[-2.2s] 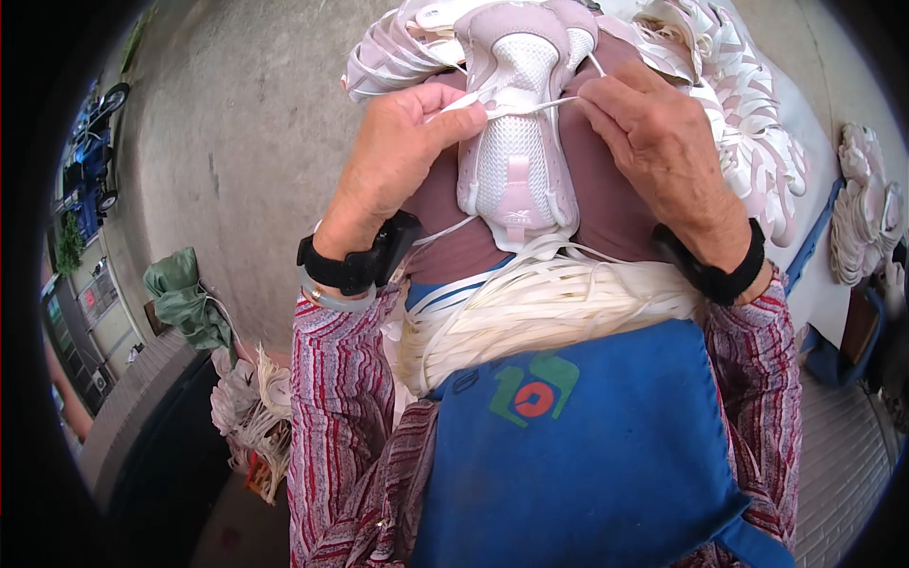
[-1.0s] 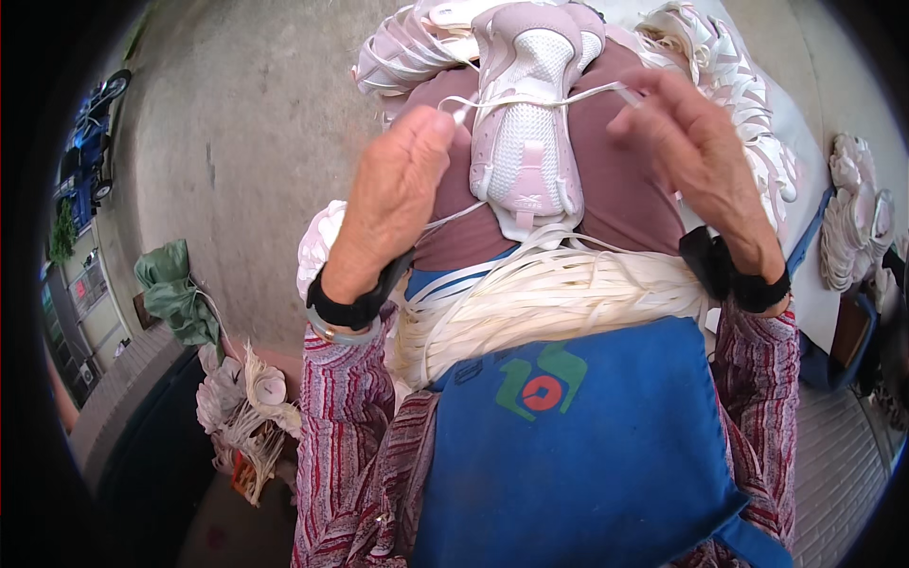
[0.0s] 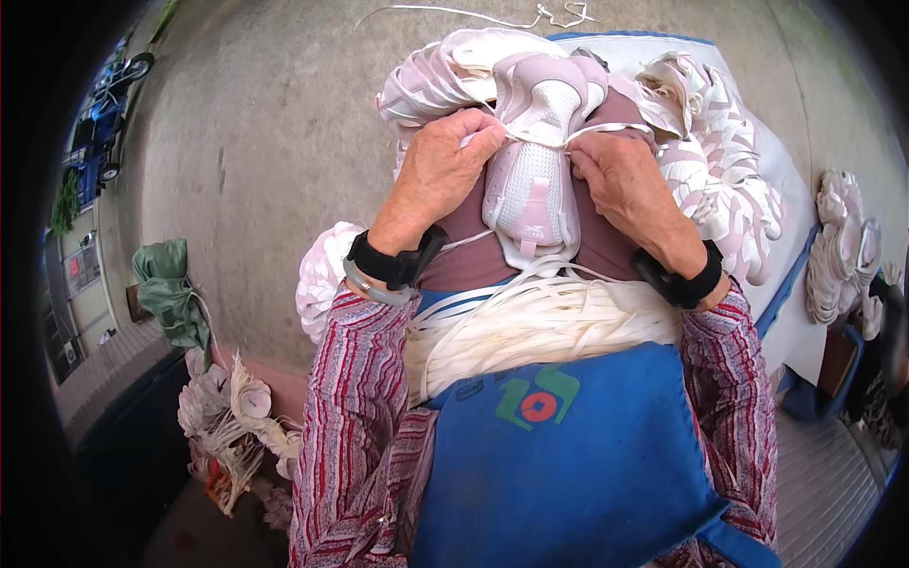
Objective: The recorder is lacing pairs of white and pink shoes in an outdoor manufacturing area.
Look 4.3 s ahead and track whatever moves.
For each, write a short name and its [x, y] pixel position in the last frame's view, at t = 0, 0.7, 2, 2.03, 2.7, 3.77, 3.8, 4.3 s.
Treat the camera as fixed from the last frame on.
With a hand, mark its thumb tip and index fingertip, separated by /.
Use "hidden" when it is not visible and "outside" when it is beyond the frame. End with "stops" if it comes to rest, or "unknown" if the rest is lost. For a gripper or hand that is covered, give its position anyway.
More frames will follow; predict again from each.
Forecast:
white and pink shoe upper: [535, 156] [545, 158] [556, 152] [556, 152] [565, 156] [553, 157] [553, 154] [541, 149]
white shoelace: [534, 139] [544, 139] [561, 121] [560, 120] [569, 124] [548, 120] [547, 119] [533, 116]
left hand: [500, 129]/[499, 133] [518, 162]/[514, 131] [553, 130]/[544, 119] [553, 130]/[544, 119] [561, 139]/[553, 129] [536, 152]/[532, 121] [533, 155]/[530, 120] [516, 150]/[517, 105]
right hand: [579, 155]/[576, 153] [577, 177]/[594, 160] [581, 126]/[579, 130] [579, 127]/[579, 128] [588, 154]/[593, 136] [567, 149]/[563, 135] [569, 145]/[567, 132] [546, 143]/[554, 136]

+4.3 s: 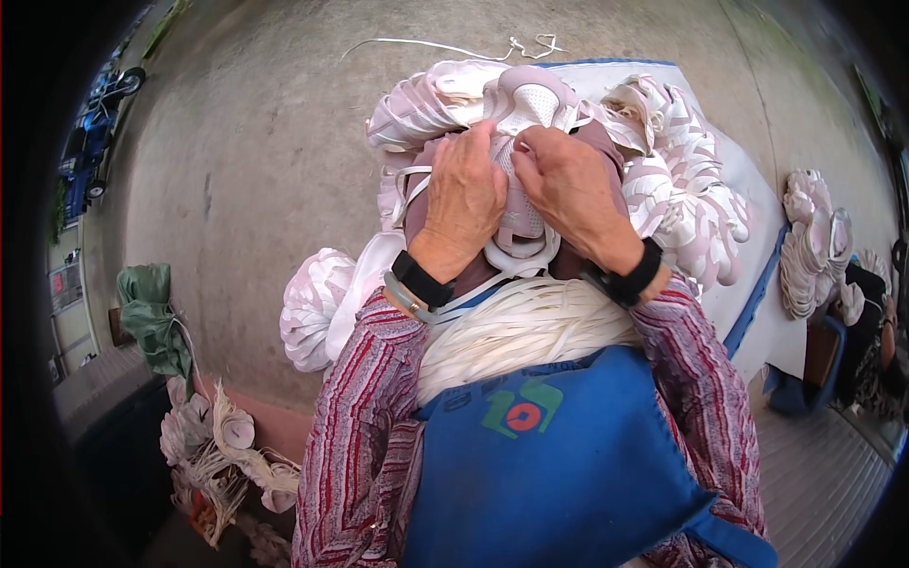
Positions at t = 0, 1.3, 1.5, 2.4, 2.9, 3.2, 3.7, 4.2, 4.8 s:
white and pink shoe upper: [513, 162] [511, 162] [506, 167] [529, 171] [529, 171] [529, 171] [528, 165] [517, 166] [517, 166]
white shoelace: [506, 136] [507, 146] [503, 148] [547, 237] [586, 244] [590, 253] [522, 228] [515, 243] [508, 209]
left hand: [491, 168]/[491, 127] [491, 156]/[496, 138] [484, 148]/[494, 134] [532, 167]/[554, 208] [645, 455]/[640, 442] [528, 282]/[541, 277] [508, 137]/[502, 134] [476, 149]/[472, 168] [519, 214]/[527, 239]
right hand: [518, 159]/[525, 153] [507, 156]/[526, 152] [500, 164]/[521, 157] [520, 446]/[528, 444] [575, 195]/[540, 223] [616, 308]/[598, 329] [504, 314]/[502, 323] [494, 358]/[500, 358] [567, 165]/[567, 162]

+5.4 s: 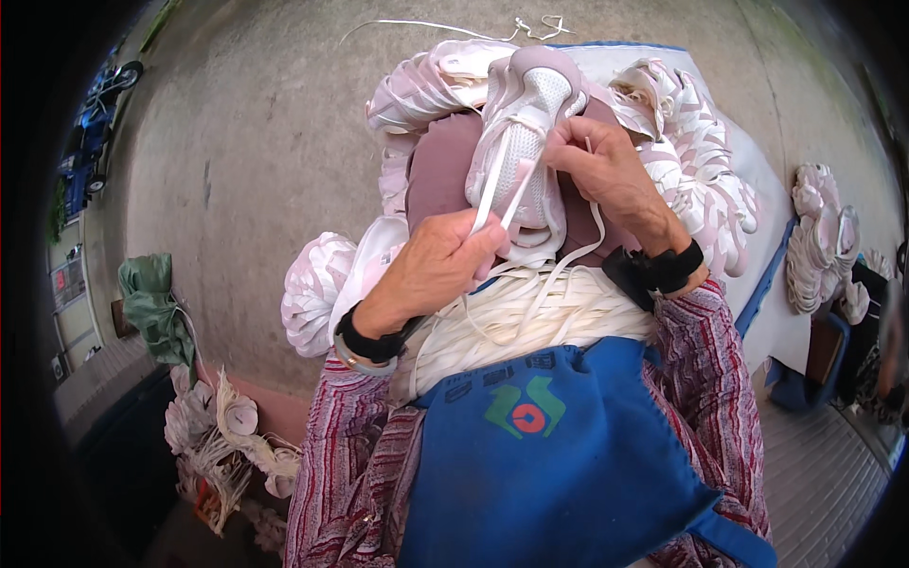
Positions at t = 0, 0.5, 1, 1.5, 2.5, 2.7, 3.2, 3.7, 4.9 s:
white shoelace: [497, 199] [510, 218] [528, 209] [528, 192] [525, 197] stops
left hand: [503, 232]/[500, 259] [520, 268]/[513, 280] [513, 244]/[509, 245] [508, 120]/[507, 112] [509, 110]/[509, 114] [507, 122]/[503, 128] [512, 126]/[503, 120] [503, 116]/[492, 113] [497, 103]/[502, 119]
right hand: [554, 146]/[553, 152] [562, 130]/[564, 130] [557, 135]/[563, 135] [554, 135]/[558, 135] [551, 141]/[553, 139] [550, 142]/[547, 148] [580, 135]/[568, 133] [566, 132]/[558, 131] [575, 140]/[562, 131]

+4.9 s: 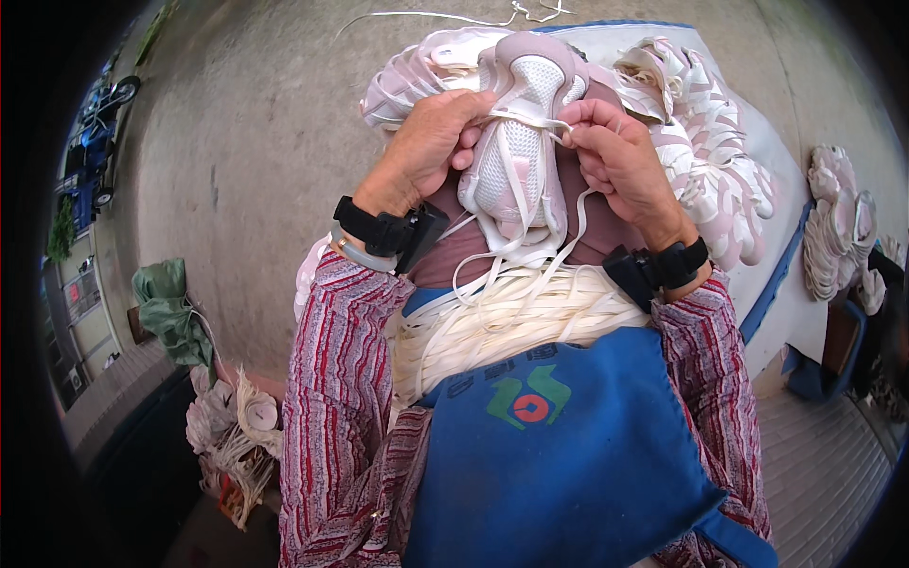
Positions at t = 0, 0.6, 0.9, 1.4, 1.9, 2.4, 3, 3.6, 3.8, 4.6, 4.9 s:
white shoelace: [518, 192] [521, 190] [520, 186] [542, 159] [518, 174] [515, 191] [512, 199] [502, 184] [500, 183] [478, 222] [483, 230]
left hand: [489, 96]/[496, 112] [486, 93]/[494, 112] [487, 90]/[491, 116] [528, 179]/[493, 191] [512, 203]/[480, 214] [508, 246]/[496, 252] [516, 274]/[496, 277] [512, 238]/[496, 220] [526, 243]/[507, 221] [443, 327]/[425, 320] [475, 322]/[458, 317]
right hand: [574, 132]/[560, 122] [571, 123]/[572, 118] [576, 121]/[561, 112] [584, 129]/[566, 118] [581, 130]/[569, 117] [551, 162]/[561, 124] [562, 155]/[564, 124] [561, 151]/[562, 121] [560, 151]/[563, 121] [553, 152]/[549, 125] [556, 164]/[558, 152]

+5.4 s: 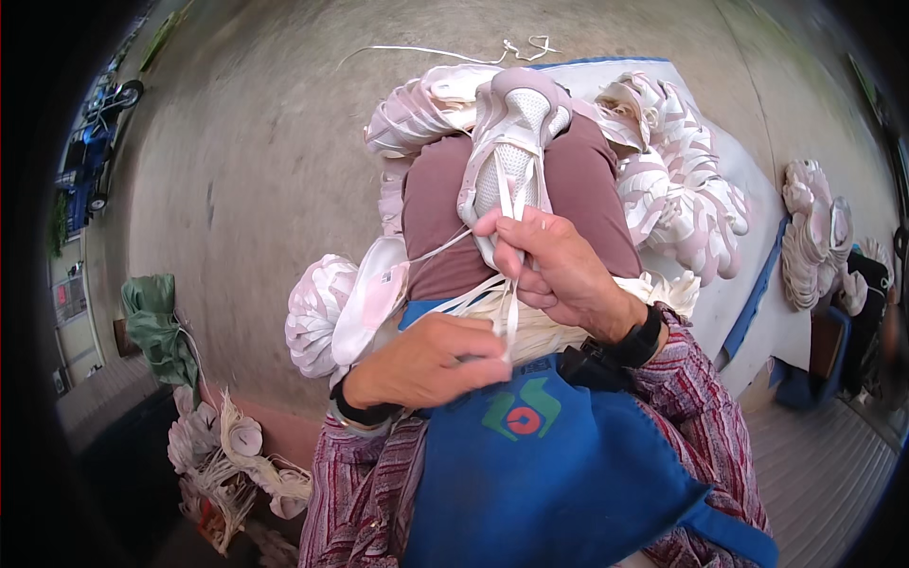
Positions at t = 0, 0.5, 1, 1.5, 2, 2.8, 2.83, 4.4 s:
white shoelace: [511, 248] [457, 237] [461, 203] [552, 218] [498, 225] [434, 169] [431, 171] [512, 157]
left hand: [500, 368]/[493, 366] [474, 185]/[505, 195] [446, 221]/[461, 252] [557, 317]/[550, 316] [524, 268]/[542, 278] [155, 287]/[159, 264] [151, 294]/[154, 267] [437, 164]/[437, 155]
right hand: [503, 222]/[478, 236] [456, 342]/[467, 331] [504, 310]/[500, 288] [529, 184]/[501, 192] [516, 220]/[528, 216] [626, 197]/[630, 221] [627, 191]/[632, 216] [586, 189]/[591, 195]

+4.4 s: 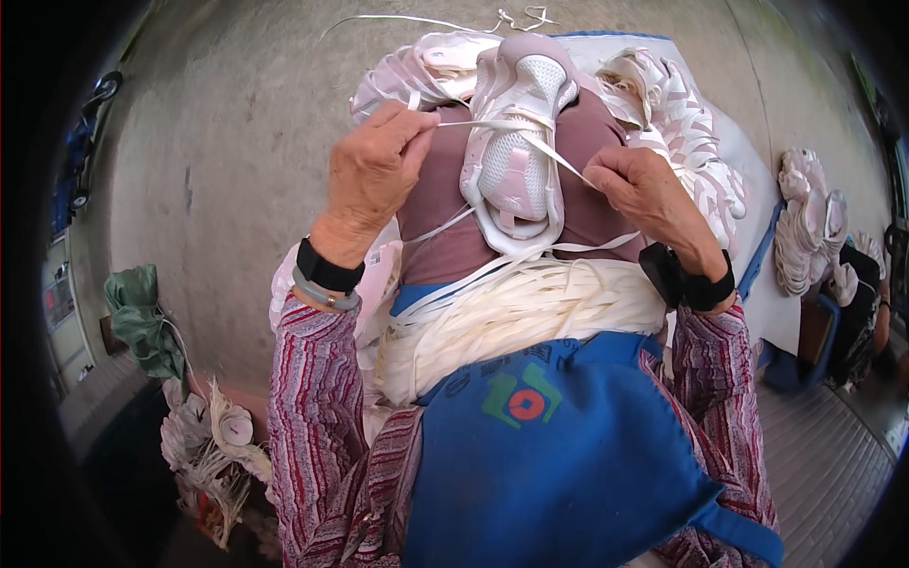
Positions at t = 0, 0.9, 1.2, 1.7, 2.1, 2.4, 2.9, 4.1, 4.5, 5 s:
white shoelace: [520, 129] [523, 127] [523, 126] [519, 126] [518, 126] [516, 126] [519, 124] [527, 124] [533, 121] [545, 126]
left hand: [436, 135]/[437, 125] [440, 159]/[446, 155] [450, 169]/[454, 155] [443, 167]/[455, 161] [458, 138]/[461, 138] [468, 117]/[465, 120] [473, 110]/[468, 114] [491, 108]/[478, 107] [490, 104]/[480, 105] [502, 109]/[491, 114]
right hand: [598, 168]/[601, 174] [583, 239]/[589, 235] [598, 216]/[604, 214] [632, 199]/[625, 182] [589, 212]/[591, 210] [590, 198]/[592, 195] [576, 154]/[574, 146] [577, 148]/[573, 144] [569, 148]/[570, 142] [577, 168]/[585, 158]

